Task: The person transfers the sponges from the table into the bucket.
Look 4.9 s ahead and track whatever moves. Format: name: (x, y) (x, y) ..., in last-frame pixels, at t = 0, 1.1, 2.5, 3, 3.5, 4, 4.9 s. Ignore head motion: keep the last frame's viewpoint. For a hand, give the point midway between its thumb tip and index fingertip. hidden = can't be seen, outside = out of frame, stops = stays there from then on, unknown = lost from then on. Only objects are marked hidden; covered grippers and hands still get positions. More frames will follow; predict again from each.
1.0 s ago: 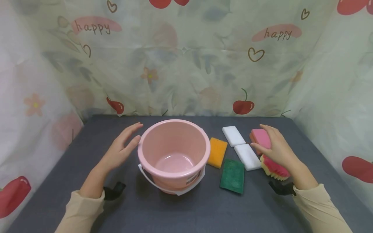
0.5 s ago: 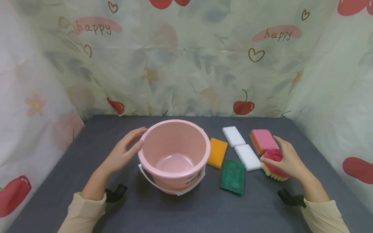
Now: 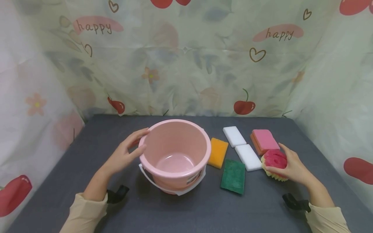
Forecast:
round pink and yellow smiley sponge: (275, 163) (276, 162) (270, 150) (262, 144) (253, 137) (243, 133) (234, 129)
right hand: (270, 155) (271, 156) (266, 144) (258, 138) (248, 133) (238, 128) (230, 126)

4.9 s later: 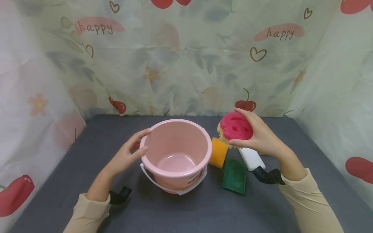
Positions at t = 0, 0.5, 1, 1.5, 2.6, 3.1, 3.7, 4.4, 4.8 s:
round pink and yellow smiley sponge: (235, 129) (227, 128) (218, 128) (206, 130) (185, 140) (181, 145) (181, 148) (181, 164) (181, 164)
right hand: (231, 126) (224, 125) (213, 127) (202, 129) (183, 139) (178, 145) (177, 147) (177, 147) (184, 144)

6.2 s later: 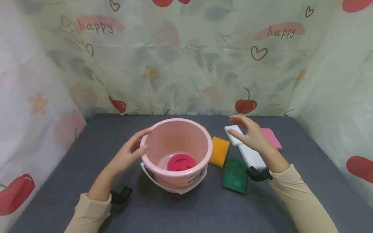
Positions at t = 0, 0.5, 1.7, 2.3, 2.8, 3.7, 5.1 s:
pink and orange rectangular sponge: (271, 138) (271, 138) (264, 140) (264, 140) (265, 137) (264, 131) (255, 123)
right hand: (227, 124) (243, 123) (262, 135) (264, 136) (266, 134) (265, 128) (256, 121)

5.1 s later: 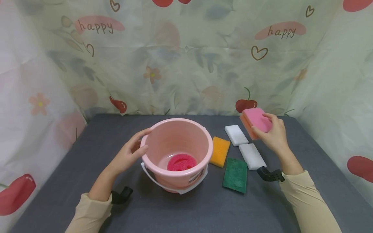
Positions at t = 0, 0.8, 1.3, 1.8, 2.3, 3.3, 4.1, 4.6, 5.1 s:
pink and orange rectangular sponge: (256, 123) (250, 120) (247, 119) (241, 117) (234, 118) (214, 122) (195, 129) (187, 136) (182, 143)
right hand: (257, 120) (251, 118) (248, 116) (242, 116) (236, 118) (218, 122) (200, 131) (191, 136) (187, 142)

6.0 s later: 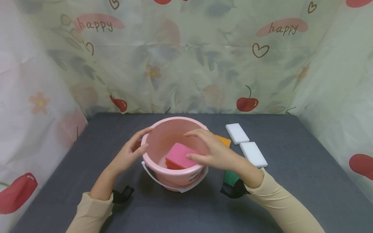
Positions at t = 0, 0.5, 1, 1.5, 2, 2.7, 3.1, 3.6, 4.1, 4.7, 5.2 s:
yellow-orange rectangular sponge: (224, 141) (224, 141) (224, 141) (224, 141) (224, 141) (220, 149) (220, 149) (221, 146) (221, 140) (222, 135) (223, 135)
right hand: (186, 146) (201, 135) (217, 126) (219, 132) (217, 142) (217, 147) (218, 148) (219, 144) (219, 141) (222, 136) (225, 132)

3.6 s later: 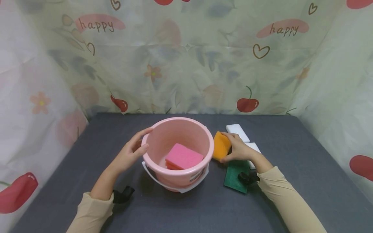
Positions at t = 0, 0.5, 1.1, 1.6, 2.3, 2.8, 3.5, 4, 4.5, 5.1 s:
yellow-orange rectangular sponge: (221, 146) (221, 141) (222, 135) (224, 134) (228, 130) (231, 127) (230, 123) (228, 126) (224, 124) hidden
right hand: (219, 145) (220, 141) (223, 137) (226, 133) unknown

